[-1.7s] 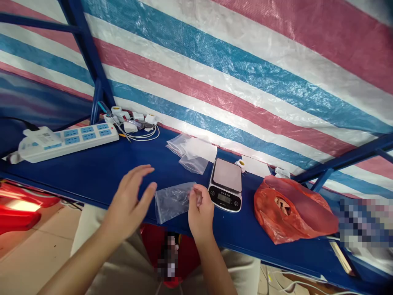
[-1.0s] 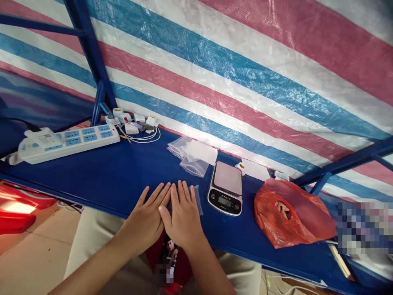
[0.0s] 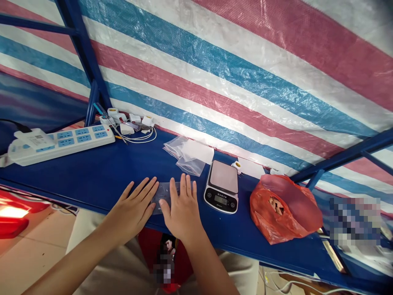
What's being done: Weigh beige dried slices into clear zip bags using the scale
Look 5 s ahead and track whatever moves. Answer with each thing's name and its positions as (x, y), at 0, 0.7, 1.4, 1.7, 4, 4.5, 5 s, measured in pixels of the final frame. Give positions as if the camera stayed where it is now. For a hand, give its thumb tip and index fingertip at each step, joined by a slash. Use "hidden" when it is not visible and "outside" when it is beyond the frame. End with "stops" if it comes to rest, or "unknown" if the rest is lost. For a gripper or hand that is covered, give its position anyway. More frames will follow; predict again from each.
clear zip bag: (169, 198) (170, 197) (170, 196) (178, 187) hidden hidden hidden
left hand: (154, 205)/(160, 184) (152, 204)/(157, 184) (156, 188)/(151, 183) (166, 173)/(160, 167) unknown
right hand: (161, 199)/(170, 179) (170, 203)/(184, 183) (248, 223)/(243, 216) (246, 221)/(241, 216) (240, 219)/(237, 216) (239, 220)/(237, 216) (244, 221)/(250, 249)

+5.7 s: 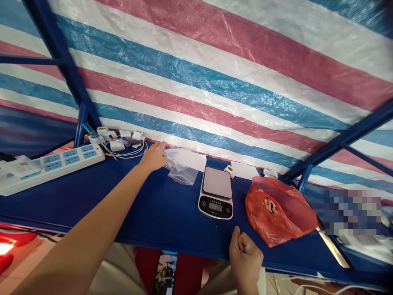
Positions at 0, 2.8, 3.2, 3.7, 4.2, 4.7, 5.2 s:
clear zip bag: (174, 158) (245, 278) (245, 282) (241, 267) (242, 266) (242, 261) (244, 268)
handful of beige dried slices: hidden hidden hidden hidden (279, 194) (285, 201) (296, 229)
left hand: (166, 156)/(169, 147) (256, 294)/(287, 291) outside/(290, 291) (256, 279)/(280, 272) (258, 277)/(280, 266) (259, 270)/(277, 253) (261, 278)/(281, 261)

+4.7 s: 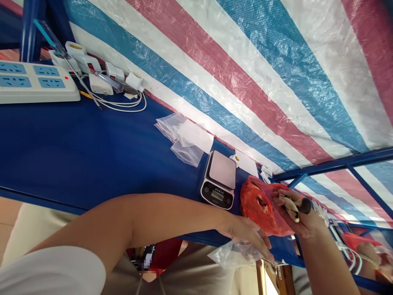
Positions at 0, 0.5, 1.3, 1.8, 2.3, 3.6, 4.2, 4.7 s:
clear zip bag: (236, 254) (238, 261) (242, 276) (239, 271) (237, 272) (242, 265) (245, 255) (274, 216)
handful of beige dried slices: (291, 207) (308, 242) (309, 255) (294, 260) hidden (226, 262) (228, 257) (256, 223)
left hand: (260, 271)/(270, 251) (262, 280)/(274, 260) outside/(286, 292) (263, 292)/(285, 286) (263, 292)/(279, 289) (266, 291)/(282, 272) (270, 257)/(275, 257) (272, 231)/(266, 249)
right hand: (280, 195)/(280, 193) (297, 215)/(294, 205) (294, 234)/(304, 231) (288, 234)/(293, 229) (273, 232)/(272, 222) (296, 230)/(291, 229) (272, 253)/(268, 241) (310, 215)/(308, 218)

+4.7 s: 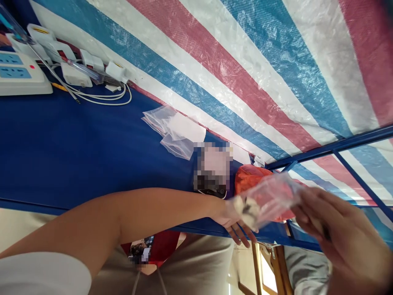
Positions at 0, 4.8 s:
clear zip bag: (264, 202) (219, 162)
handful of beige dried slices: (247, 210) (219, 157)
right hand: (296, 197)/(295, 201) (228, 170)/(234, 163)

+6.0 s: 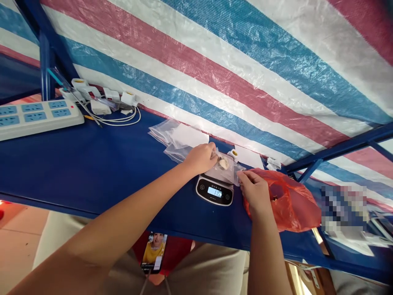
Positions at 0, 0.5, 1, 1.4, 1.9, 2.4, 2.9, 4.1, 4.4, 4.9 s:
clear zip bag: (223, 167) (198, 130) (201, 134) (203, 136) (196, 131) (182, 132) (193, 139) (190, 137) (199, 136) (196, 141)
handful of beige dried slices: (223, 163) (196, 126) (202, 143) (200, 139) (201, 146) (223, 146) (228, 145) (210, 146) (216, 146) (218, 147)
left hand: (218, 160)/(216, 155) (192, 117)/(184, 112) (203, 122)/(195, 120) (202, 121)/(195, 124) (193, 113)/(184, 116) (187, 112)/(180, 111) (203, 120)/(196, 119) (186, 113)/(178, 119) (196, 124)/(186, 119) (196, 118)/(188, 131)
right hand: (237, 170)/(238, 175) (219, 141)/(219, 142) (206, 145)/(204, 139) (197, 146)/(199, 148) (202, 150)/(208, 152) (225, 149)/(229, 151) (231, 147)/(236, 150) (214, 149)/(214, 149) (219, 147)/(219, 147) (222, 148)/(223, 149)

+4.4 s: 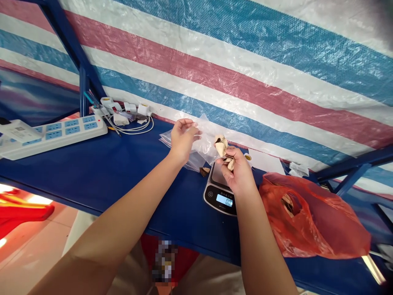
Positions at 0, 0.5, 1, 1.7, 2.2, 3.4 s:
clear zip bag: (204, 140) (202, 145) (196, 146) (188, 192) (196, 178) (203, 188)
handful of beige dried slices: (223, 150) (225, 151) (226, 153) (209, 177) (234, 161) (200, 195)
left hand: (201, 128)/(191, 123) (201, 122)/(194, 135) (189, 114)/(189, 121) (217, 149)/(220, 188) (219, 162)/(227, 171) (223, 183)/(229, 179)
right hand: (226, 151)/(226, 151) (229, 152)/(231, 152) (231, 157)/(233, 157) (216, 180)/(225, 181) (237, 167)/(245, 168) (225, 148)/(224, 147)

